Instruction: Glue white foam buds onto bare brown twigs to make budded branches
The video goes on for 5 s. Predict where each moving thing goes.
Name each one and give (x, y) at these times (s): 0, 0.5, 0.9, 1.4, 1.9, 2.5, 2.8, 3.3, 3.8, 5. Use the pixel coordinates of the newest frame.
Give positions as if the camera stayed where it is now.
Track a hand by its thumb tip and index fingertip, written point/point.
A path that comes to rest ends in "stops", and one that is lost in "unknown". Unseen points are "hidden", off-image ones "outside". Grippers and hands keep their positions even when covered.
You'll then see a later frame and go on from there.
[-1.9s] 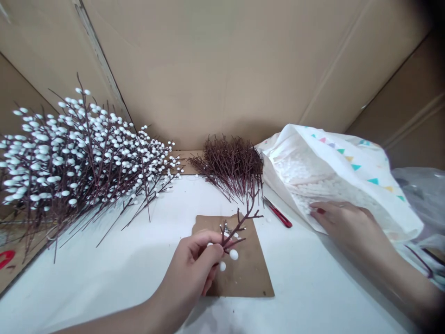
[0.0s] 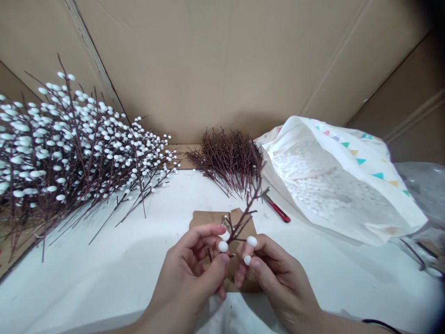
brown branching twig: (233, 234) (241, 240) (245, 238) (250, 241) (245, 238) (240, 237) (245, 237) (236, 233) (238, 235) (220, 238)
white foam bud: (248, 260) (239, 258) (237, 256) hidden hidden (233, 251) hidden hidden hidden (211, 233)
left hand: (234, 249)/(225, 232) (235, 258)/(220, 240) (226, 255)/(222, 244) (222, 257)/(224, 252) (222, 254)/(223, 251) (225, 251)/(226, 251) (229, 251)/(227, 261) (224, 253)/(228, 261) (223, 255)/(230, 262) (216, 233)/(222, 255)
right hand: (249, 254)/(243, 263) (238, 254)/(239, 263) (234, 252)/(236, 261) (231, 251)/(239, 268) (230, 250)/(230, 260) (230, 247)/(235, 259) (229, 249)/(237, 257) (227, 249)/(231, 257) (226, 250)/(229, 260) (310, 209)/(309, 213)

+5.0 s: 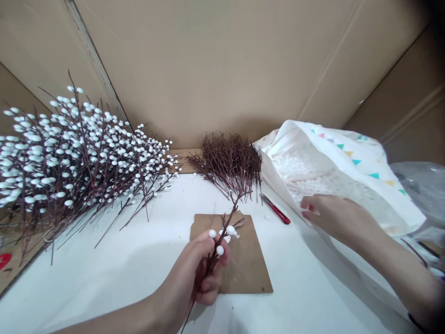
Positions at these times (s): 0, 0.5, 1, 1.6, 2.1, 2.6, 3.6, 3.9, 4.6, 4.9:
brown branching twig: (220, 239) (230, 250) (246, 288) (247, 297) (245, 291) (241, 283) (241, 273) (234, 257) (237, 278) (239, 277)
white foam bud: (212, 234) (212, 250) (212, 274) (211, 277) (210, 274) (207, 270) (209, 265) (204, 254) (203, 265) (204, 264)
white foam bud: hidden hidden (238, 246) (239, 265) (236, 266) (233, 263) (232, 252) (224, 239) (222, 256) (224, 254)
left hand: (216, 234)/(223, 255) (229, 243)/(222, 264) (241, 269)/(228, 300) (233, 275)/(225, 299) (231, 269)/(223, 298) (234, 264)/(223, 292) (227, 262)/(227, 277) (218, 247)/(223, 257) (215, 260)/(219, 275) (217, 260)/(219, 275)
right hand: (310, 210)/(309, 214) (294, 197)/(292, 198) (236, 245)/(236, 245) (236, 265)/(237, 263) (232, 264)/(235, 262) (232, 264)/(232, 259) unknown

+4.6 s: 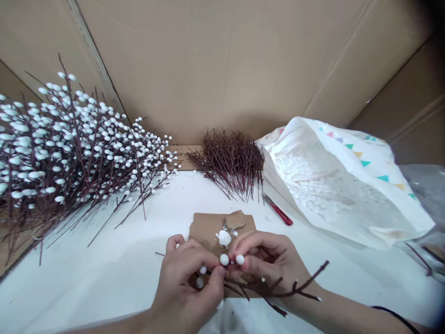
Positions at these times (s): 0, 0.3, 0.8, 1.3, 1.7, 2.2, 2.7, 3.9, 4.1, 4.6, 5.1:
brown branching twig: (240, 285) (241, 283) (240, 283) (240, 282) (238, 280) (231, 246) (223, 238) (210, 255) (212, 258) (214, 262) (216, 264)
white foam bud: (203, 269) (204, 268) (204, 269) (206, 270) (206, 269) (201, 248) (200, 244) hidden hidden hidden hidden
white foam bud: (224, 260) (225, 258) (225, 260) (225, 259) (224, 258) (218, 232) (215, 227) hidden hidden hidden hidden
white foam bud: (240, 260) (237, 258) (234, 261) (233, 261) (231, 260) (225, 232) (222, 227) hidden hidden hidden hidden
white foam bud: hidden hidden hidden hidden hidden hidden hidden hidden (263, 223) (235, 237) (231, 239)
left hand: (216, 264)/(220, 280) (218, 264)/(220, 280) (216, 262)/(220, 280) (219, 263)/(220, 282) (220, 263)/(221, 285) (220, 240)/(219, 261) (219, 231)/(214, 221) (218, 235)/(211, 245) (220, 233)/(216, 245) (225, 237)/(219, 250) (226, 238)/(218, 250)
right hand: (238, 264)/(237, 260) (236, 262)/(234, 261) (233, 265)/(231, 263) (231, 267)/(230, 262) (231, 267)/(230, 261) (274, 213)/(266, 210) unknown

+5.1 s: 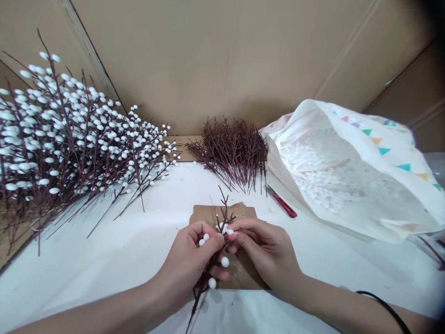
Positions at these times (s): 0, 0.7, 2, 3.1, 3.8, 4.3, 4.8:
right hand: (232, 233)/(228, 235) (235, 236)/(226, 243) (236, 244)/(222, 243) (315, 198)/(314, 202) (309, 195)/(313, 201) (238, 243)/(227, 237) (240, 245)/(225, 244)

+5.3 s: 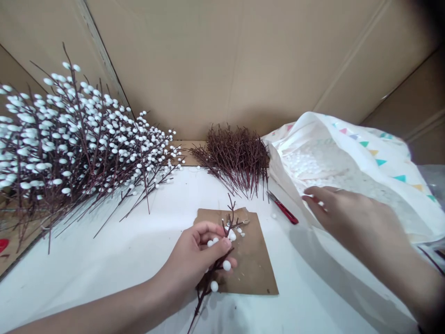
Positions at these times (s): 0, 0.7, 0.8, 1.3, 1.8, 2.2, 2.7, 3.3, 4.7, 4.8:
brown branching twig: (218, 260) (219, 258) (221, 259) (222, 261) (223, 269) (223, 275) (224, 277) (224, 277) (211, 257) (212, 257)
white foam bud: (232, 237) (234, 244) (235, 248) (230, 253) (233, 264) (233, 268) (235, 269) (235, 267) (220, 250) (221, 250)
white foam bud: hidden hidden hidden (237, 229) (238, 239) (238, 246) (238, 251) (238, 249) (213, 228) (213, 229)
left hand: (234, 237)/(224, 239) (233, 230)/(225, 241) (236, 234)/(227, 246) (234, 239)/(233, 253) (240, 245)/(232, 258) (242, 256)/(241, 267) (242, 258)/(244, 271) (243, 249)/(239, 267) (230, 231)/(221, 245) (228, 230)/(222, 246)
right hand: (305, 199)/(307, 207) (292, 200)/(292, 202) (272, 209)/(268, 208) (237, 233)/(237, 227) (236, 242)/(236, 240) (235, 248)/(235, 248) (236, 255)/(236, 250) (235, 251)/(235, 249) unknown

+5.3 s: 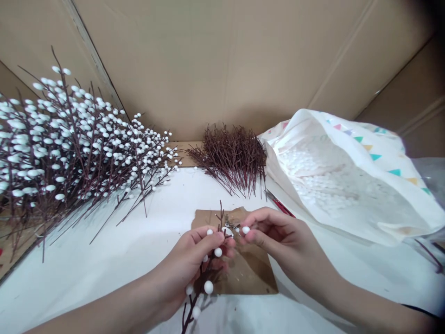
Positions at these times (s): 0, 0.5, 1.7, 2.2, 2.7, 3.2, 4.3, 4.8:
white foam bud: (245, 230) (235, 233) (230, 235) (232, 235) (231, 235) (229, 233) stops
right hand: (243, 232)/(245, 232) (233, 234)/(235, 236) (229, 235)/(229, 237) (229, 235)/(231, 237) (229, 234)/(230, 238) (228, 233)/(228, 237) stops

